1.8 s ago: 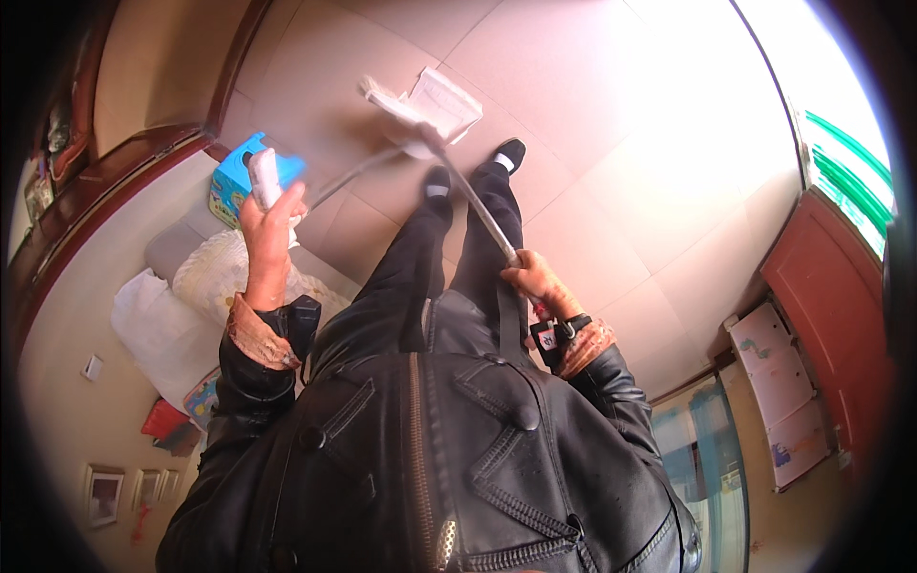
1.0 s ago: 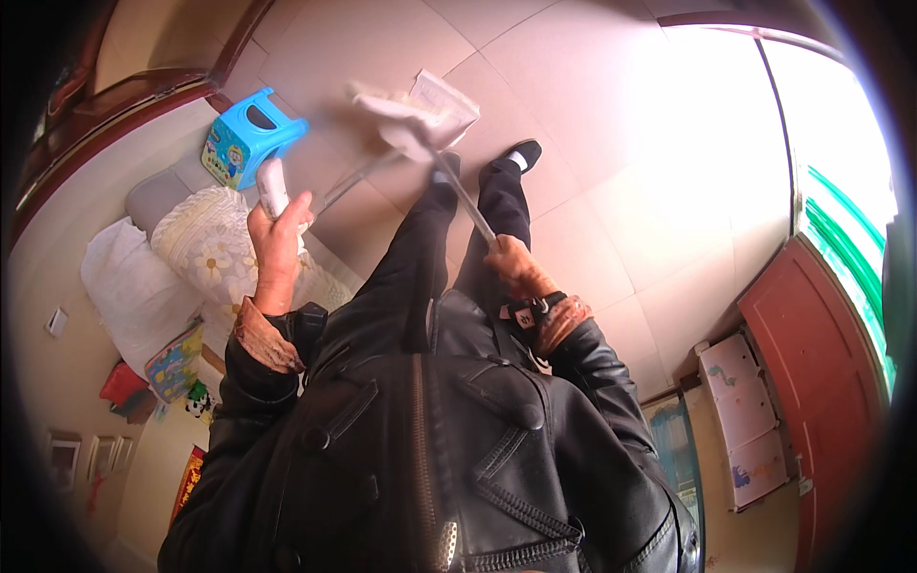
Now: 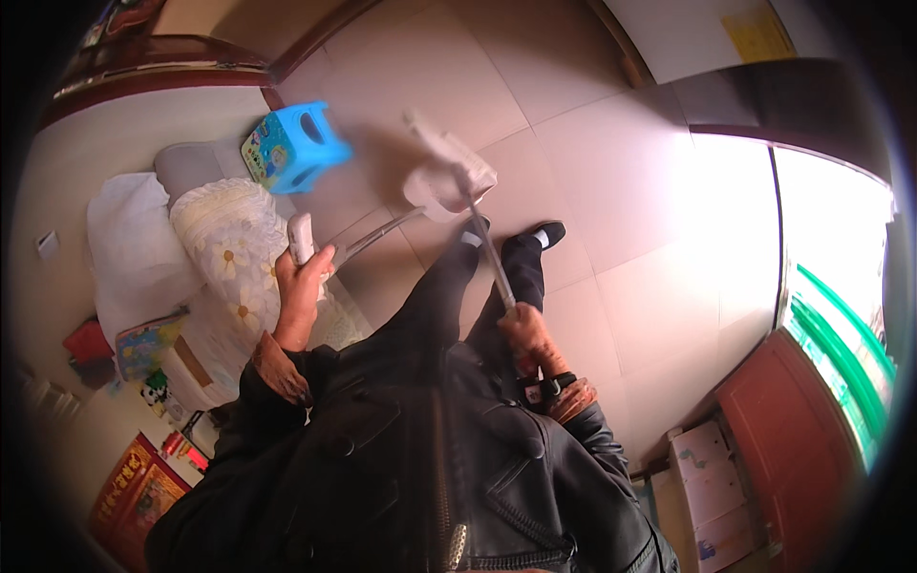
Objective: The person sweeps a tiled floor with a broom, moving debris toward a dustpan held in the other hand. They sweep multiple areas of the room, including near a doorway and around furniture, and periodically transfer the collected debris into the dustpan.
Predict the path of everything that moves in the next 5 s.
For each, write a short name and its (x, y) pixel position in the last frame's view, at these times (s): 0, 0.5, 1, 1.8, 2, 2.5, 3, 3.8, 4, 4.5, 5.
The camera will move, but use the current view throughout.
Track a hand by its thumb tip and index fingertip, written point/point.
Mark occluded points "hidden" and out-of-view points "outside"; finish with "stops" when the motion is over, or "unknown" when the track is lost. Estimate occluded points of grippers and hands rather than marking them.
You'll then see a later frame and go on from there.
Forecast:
long-handled broom: (479, 222) (508, 72) (476, 161) (376, 211) (339, 253) (358, 258) (390, 281) (443, 331) (498, 282) (471, 335) (506, 332)
white long-handled dustpan: (444, 186) (403, 170) (399, 166) (324, 275) (311, 302) (300, 323) (292, 334) (375, 350) (400, 358) (413, 369) (399, 400)
left hand: (329, 249)/(324, 258) (298, 272)/(299, 278) (284, 241)/(285, 253) (282, 377)/(284, 373) (284, 396)/(283, 390) (282, 399)/(286, 399) (282, 404)/(283, 406) (329, 414)/(330, 416) (352, 424)/(352, 427) (361, 414)/(363, 421) (355, 441)/(355, 447)
right hand: (501, 317)/(511, 316) (502, 116)/(505, 123) (548, 212)/(552, 205) (435, 253)/(443, 241) (382, 278)/(391, 268) (408, 275)/(409, 266) (447, 330)/(456, 317) (490, 379)/(492, 367) (528, 346)/(536, 344) (504, 385)/(507, 380) (510, 385)/(515, 387)

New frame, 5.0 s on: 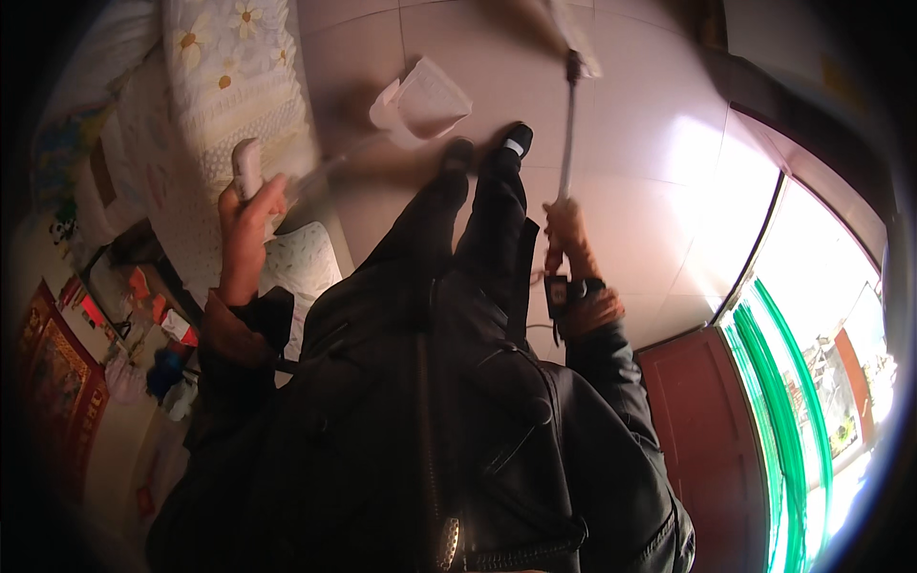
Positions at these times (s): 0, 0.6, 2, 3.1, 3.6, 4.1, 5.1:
long-handled broom: (569, 126) (425, 182) (571, 148) (426, 191) (400, 141) (444, 224) (409, 256)
white long-handled dustpan: (420, 106) (385, 125) (449, 214) (358, 213) (340, 229) (327, 248) (314, 289)
left hand: (280, 180)/(273, 197) (282, 185)/(275, 200) (340, 293)/(339, 308) (299, 296)/(295, 289) (312, 311)/(313, 317) (304, 319)/(304, 314) (295, 360)/(286, 354)
right hand: (543, 204)/(547, 211) (453, 260)/(462, 259) (553, 212)/(558, 217) (459, 245)/(468, 241) (448, 197)/(456, 186) (507, 276)/(512, 264) (463, 286)/(473, 275)

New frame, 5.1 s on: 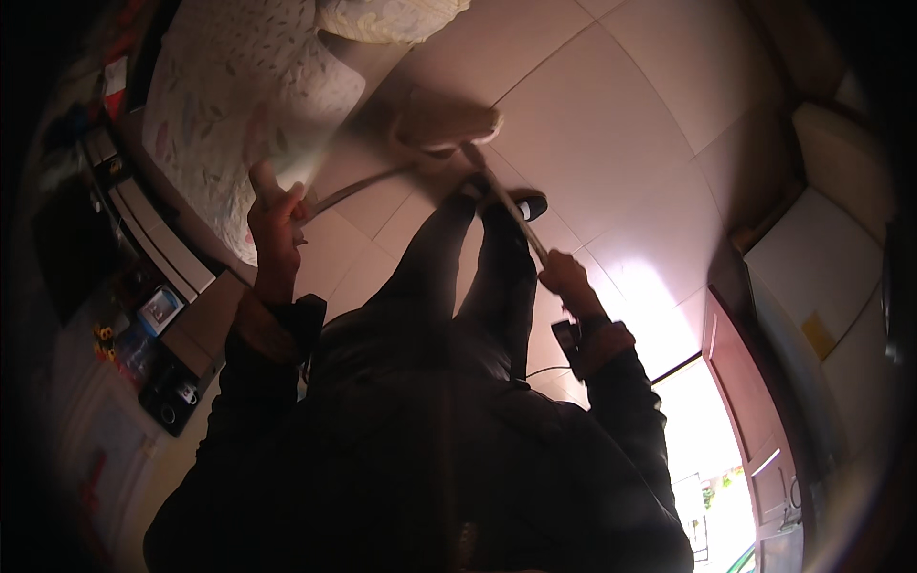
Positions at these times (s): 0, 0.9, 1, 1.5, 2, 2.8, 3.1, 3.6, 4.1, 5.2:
long-handled broom: (502, 195) (546, 213) (532, 225) (621, 321) (623, 347) (635, 382) (615, 349) (628, 381) (606, 335) (464, 433)
white long-handled dustpan: (437, 126) (596, 187) (612, 202) (677, 310) (700, 373) (695, 393) (688, 393) (679, 375) (669, 372) (572, 438)
left hand: (298, 189)/(282, 171) (509, 167)/(487, 168) (528, 177)/(512, 178) (642, 300)/(631, 300) (701, 361)/(700, 357) (690, 391)/(687, 388) (679, 389)/(675, 387) (683, 366)/(680, 365) (677, 360)/(676, 358) (607, 443)/(609, 443)
right hand: (540, 266)/(550, 263) (507, 269)/(507, 272) (502, 284)/(503, 289) (566, 348)/(563, 351) (592, 345)/(588, 342) (605, 378)/(601, 380) (573, 372)/(569, 373) (596, 378)/(592, 383) (565, 360)/(561, 361) (447, 433)/(442, 434)

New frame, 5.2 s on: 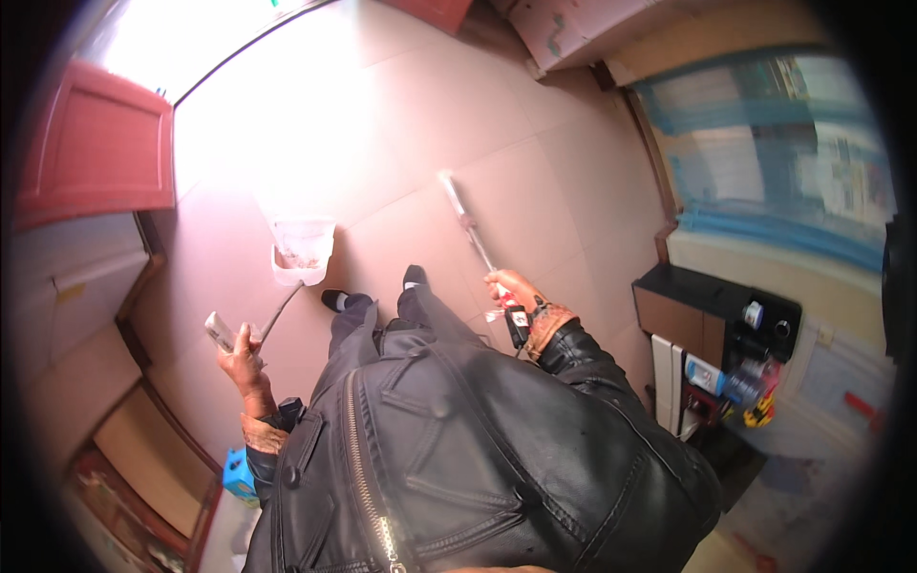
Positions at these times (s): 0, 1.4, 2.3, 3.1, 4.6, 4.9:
long-handled broom: (479, 246) (686, 210) (709, 172) (719, 164) (714, 171) (710, 170)
white long-handled dustpan: (301, 251) (704, 154) (699, 138) (718, 141) hidden hidden
blue mesh door curtain: (759, 158) (759, 158) (787, 171) (795, 175) (770, 167) (803, 184)
left hand: (244, 325)/(242, 337) (691, 129)/(684, 125) (698, 118)/(690, 113) (718, 114)/(716, 106) (646, 61)/(645, 61) (662, 68)/(661, 68)
right hand: (490, 279)/(495, 284) (680, 232)/(675, 239) (707, 185)/(706, 188) (716, 174)/(718, 178) (714, 176)/(712, 175) (710, 174)/(708, 172)

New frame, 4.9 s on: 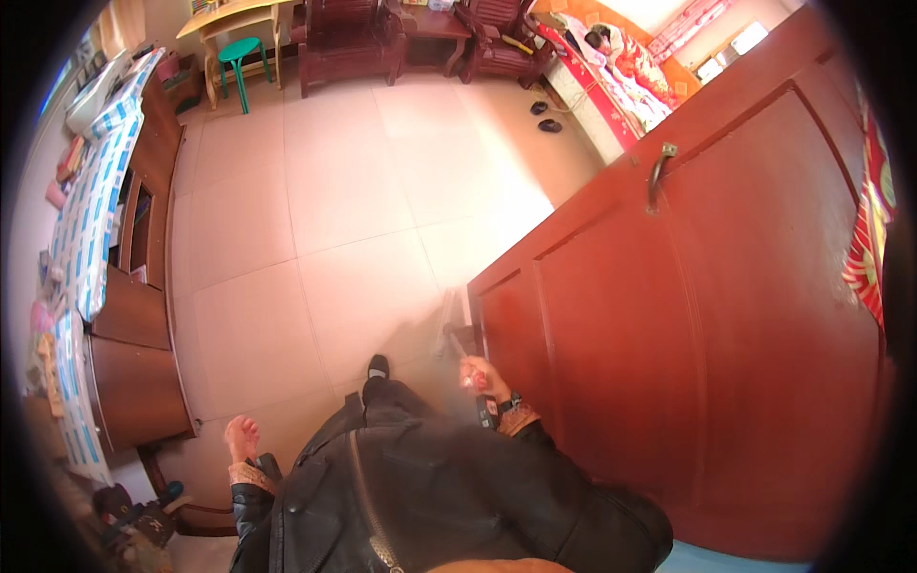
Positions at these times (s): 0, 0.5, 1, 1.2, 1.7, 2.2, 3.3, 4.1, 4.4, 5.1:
long-handled broom: (458, 347) (440, 248) (452, 215) (507, 200) (551, 196) (582, 233) (616, 234) (618, 218) (613, 189) (603, 200)
left hand: (239, 417)/(240, 418) (235, 326)/(236, 329) (264, 200)/(265, 204) (323, 168)/(321, 173) (418, 127)/(415, 131) (518, 120)/(516, 123) (612, 194)/(605, 197) (615, 187)/(609, 192) (624, 191)/(620, 199) (613, 193)/(610, 195)
right hand: (471, 360)/(468, 368) (445, 272)/(449, 282) (453, 232)/(451, 239) (502, 208)/(498, 214) (538, 200)/(537, 203) (571, 232)/(567, 234) (602, 224)/(601, 224) (606, 212)/(607, 212) (601, 195)/(600, 199) (586, 203)/(587, 203)

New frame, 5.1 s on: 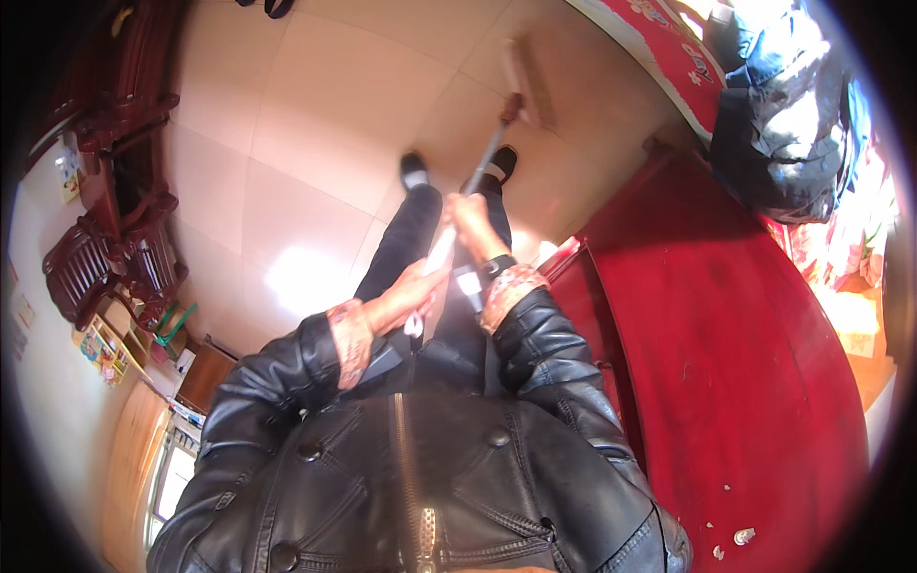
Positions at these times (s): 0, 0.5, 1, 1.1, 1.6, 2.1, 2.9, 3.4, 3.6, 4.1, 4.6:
long-handled broom: (483, 165) (499, 137) (367, 160) (367, 148) (465, 55) outside (381, 85) (311, 148) (303, 89) outside (301, 37)
black slip-on shoe: (279, 6) (279, 6) (279, 6) (279, 6) (279, 6) (279, 6) (279, 6) (279, 6) (279, 6) outside outside
left hand: (449, 266)/(445, 274) (471, 222)/(475, 234) (397, 237)/(410, 245) (399, 229)/(410, 235) (413, 148)/(446, 159) (385, 139)/(430, 134) (412, 178)/(427, 188) (353, 196)/(366, 198) (332, 151)/(348, 151) (328, 1)/(362, 2) (315, 60)/(326, 63)
right hand: (450, 195)/(451, 199) (475, 157)/(480, 165) (376, 196)/(381, 201) (375, 184)/(382, 189) (457, 97)/(463, 101) (399, 30)/(405, 33) (399, 130)/(407, 134) (347, 178)/(355, 178) (345, 127)/(354, 128) (336, 8)/(343, 7) (339, 76)/(345, 76)

